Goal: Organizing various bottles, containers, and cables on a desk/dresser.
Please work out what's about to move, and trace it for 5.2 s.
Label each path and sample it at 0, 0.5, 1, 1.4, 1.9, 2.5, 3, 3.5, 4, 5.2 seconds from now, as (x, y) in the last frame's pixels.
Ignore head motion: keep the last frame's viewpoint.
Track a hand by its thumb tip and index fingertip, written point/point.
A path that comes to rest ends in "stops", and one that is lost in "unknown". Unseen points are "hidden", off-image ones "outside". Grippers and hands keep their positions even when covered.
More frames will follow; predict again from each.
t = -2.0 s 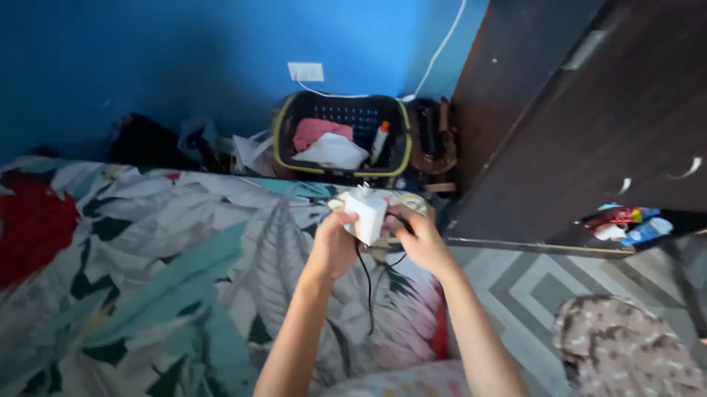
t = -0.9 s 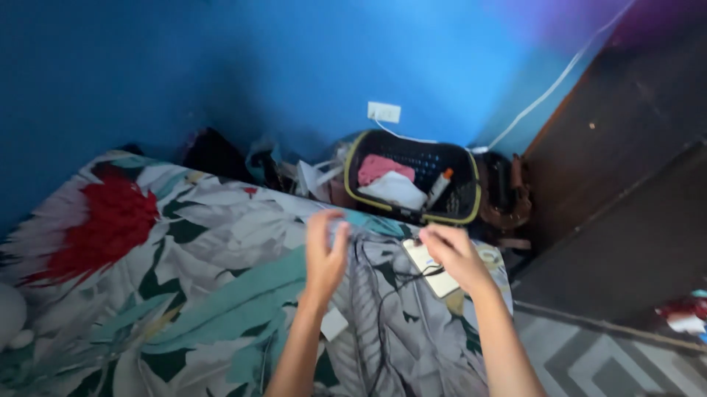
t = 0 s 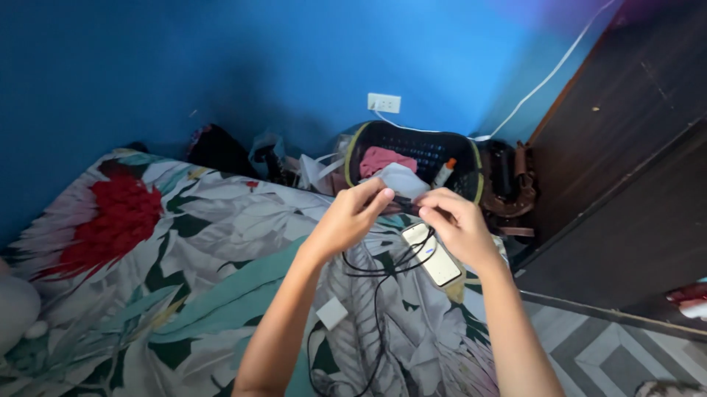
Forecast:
black cable with white charger plug: (381, 273) (389, 312) (403, 313) (410, 297) (433, 281) (437, 271) (412, 280) (430, 248) (444, 232) (459, 233)
left hand: (391, 192)/(386, 197) (324, 124)/(331, 145) (429, 163)/(437, 169) (412, 154)/(413, 168) (455, 171)/(443, 198) (435, 160)/(412, 192) (386, 135)/(373, 154) (404, 135)/(383, 156) (413, 166)/(385, 189) (464, 169)/(451, 169)
right hand: (424, 211)/(420, 209) (467, 200)/(459, 209) (428, 235)/(426, 228) (499, 216)/(494, 207) (470, 175)/(464, 169) (483, 173)/(477, 176) (497, 231)/(473, 233) (431, 257)/(424, 250) (477, 174)/(461, 172) (470, 189)/(473, 161)

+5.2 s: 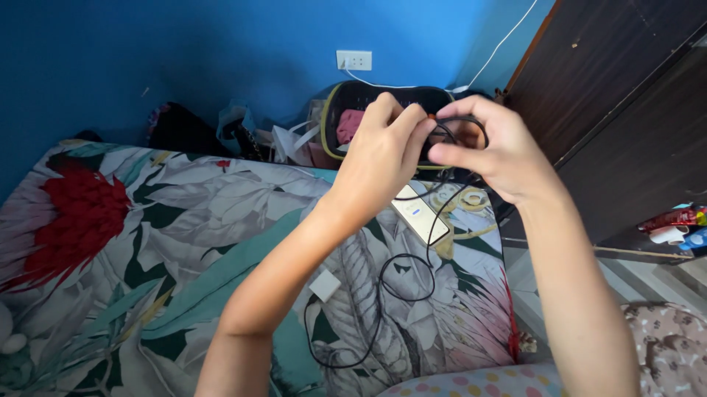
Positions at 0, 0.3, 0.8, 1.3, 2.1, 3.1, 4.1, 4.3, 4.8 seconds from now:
black cable with white charger plug: (433, 193) (431, 196) (441, 198) (440, 169) (439, 179) (446, 180) (458, 181) (459, 128) (472, 189)
left hand: (432, 124)/(418, 126) (414, 120)/(415, 147) (432, 130)/(427, 166) (410, 146)/(407, 167) (429, 125)/(416, 156) (441, 129)/(424, 141) (470, 128)/(449, 155) (433, 69)/(421, 108) (476, 120)/(449, 155)
right hand: (440, 146)/(441, 115) (466, 133)/(454, 109) (462, 151)/(454, 138) (467, 142)/(455, 123) (502, 157)/(464, 177) (488, 128)/(470, 144) (494, 144)/(484, 143) (520, 166)/(453, 179) (445, 207)/(442, 208)

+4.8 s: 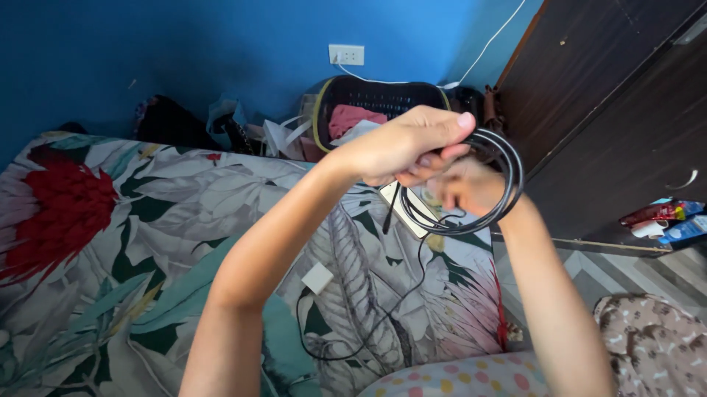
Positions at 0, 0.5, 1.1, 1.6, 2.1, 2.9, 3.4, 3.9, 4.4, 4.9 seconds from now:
black cable with white charger plug: (462, 185) (459, 149) (452, 160) (444, 157) (452, 157) (459, 77) (454, 91) (446, 146) (436, 151) (431, 135)
left hand: (467, 116)/(440, 152) (448, 92)/(433, 130) (463, 108)/(450, 140) (452, 119)/(431, 132) (441, 86)/(429, 137) (416, 4)/(413, 49) (423, 4)/(411, 52) (448, 83)/(429, 116) (448, 98)/(444, 131) (443, 95)/(438, 85)
right hand: (435, 202)/(431, 204) (444, 168)/(443, 157) (474, 131)/(506, 120) (497, 95)/(475, 124) (477, 105)/(477, 128) (426, 247)/(403, 262) (415, 242)/(426, 253) (431, 189)/(428, 177) (476, 146)/(473, 142) (503, 108)/(472, 110)

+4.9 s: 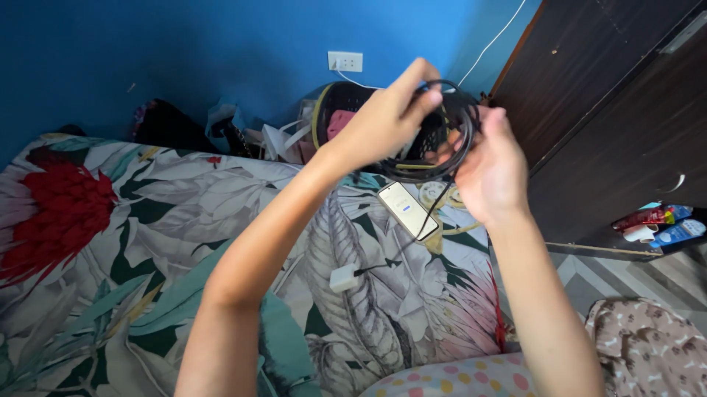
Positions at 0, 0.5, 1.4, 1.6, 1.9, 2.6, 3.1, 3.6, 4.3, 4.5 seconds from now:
black cable with white charger plug: (429, 138) (424, 167) (441, 119) (447, 106) (442, 122) (424, 154) (413, 168) (389, 203) (394, 184) (391, 188)
left hand: (441, 98)/(435, 89) (441, 111)/(431, 142) (429, 65)/(419, 97) (430, 43)/(418, 83) (428, 44)/(413, 88) (431, 93)/(413, 120) (417, 130)/(405, 131) (375, 154)/(383, 188) (391, 133)/(379, 165) (388, 138)/(378, 168)
right hand: (498, 111)/(468, 113) (466, 107)/(450, 120) (471, 147)/(420, 146) (396, 236)/(381, 228) (383, 241)/(370, 242) (456, 120)/(434, 130) (446, 108)/(427, 140) (396, 154)/(400, 173) (386, 237)/(381, 211) (395, 225)/(396, 208)

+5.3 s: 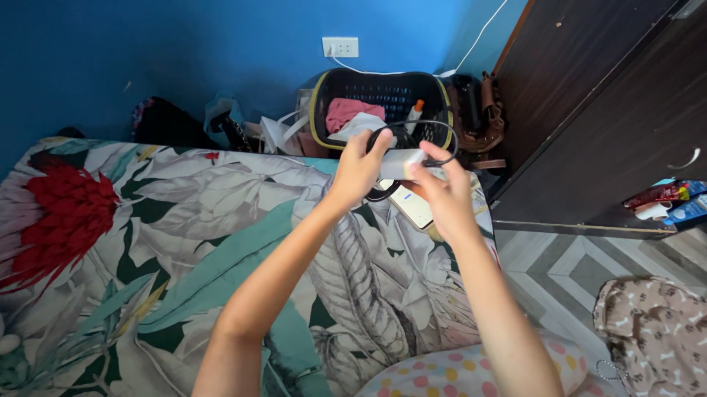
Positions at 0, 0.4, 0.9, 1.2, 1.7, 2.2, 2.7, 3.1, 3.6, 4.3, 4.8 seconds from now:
black cable with white charger plug: (403, 161) (413, 150) (407, 151) (397, 153) (425, 150) (425, 158) (422, 158) (442, 155) (426, 164) (458, 150) (430, 153)
left hand: (387, 130)/(380, 149) (398, 130)/(390, 144) (391, 103)/(389, 131) (381, 109)/(377, 134) (389, 133)/(379, 145) (410, 133)/(401, 143) (407, 114)/(410, 134) (384, 180)/(388, 178) (410, 155)/(396, 139) (387, 168)/(399, 174) (415, 162)/(404, 166)
right hand: (419, 165)/(422, 145) (393, 182)/(406, 142) (400, 202)/(400, 174) (438, 187)/(438, 186) (484, 155)/(487, 154) (443, 149)/(453, 153) (451, 128)/(437, 139) (473, 122)/(460, 137) (465, 135)/(449, 143) (496, 117)/(480, 124) (470, 127)/(460, 135)

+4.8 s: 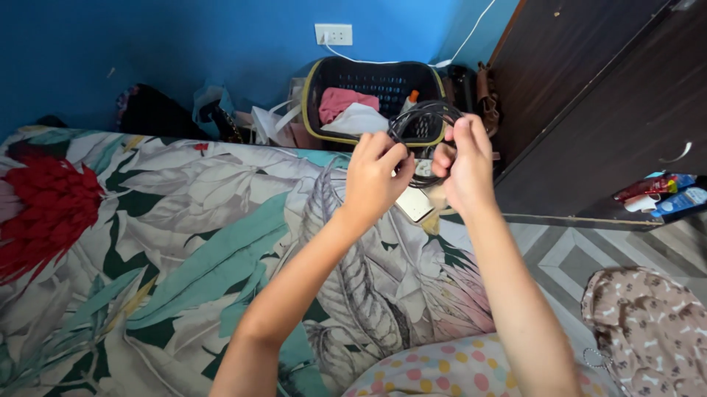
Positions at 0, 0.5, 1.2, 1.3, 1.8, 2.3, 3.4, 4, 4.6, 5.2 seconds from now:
black cable with white charger plug: (425, 146) (399, 158) (402, 153) (408, 155) (415, 168) (484, 156) outside outside outside outside
left hand: (410, 155)/(400, 159) (339, 134)/(367, 133) (376, 142)/(378, 152) (379, 147)/(385, 157) (378, 135)/(408, 147) (450, 119)/(472, 144) outside outside outside outside
right hand: (464, 120)/(455, 128) (433, 129)/(423, 137) (442, 124)/(426, 130) (445, 125)/(432, 133) (448, 136)/(435, 136) (536, 130)/(522, 130) outside outside outside outside

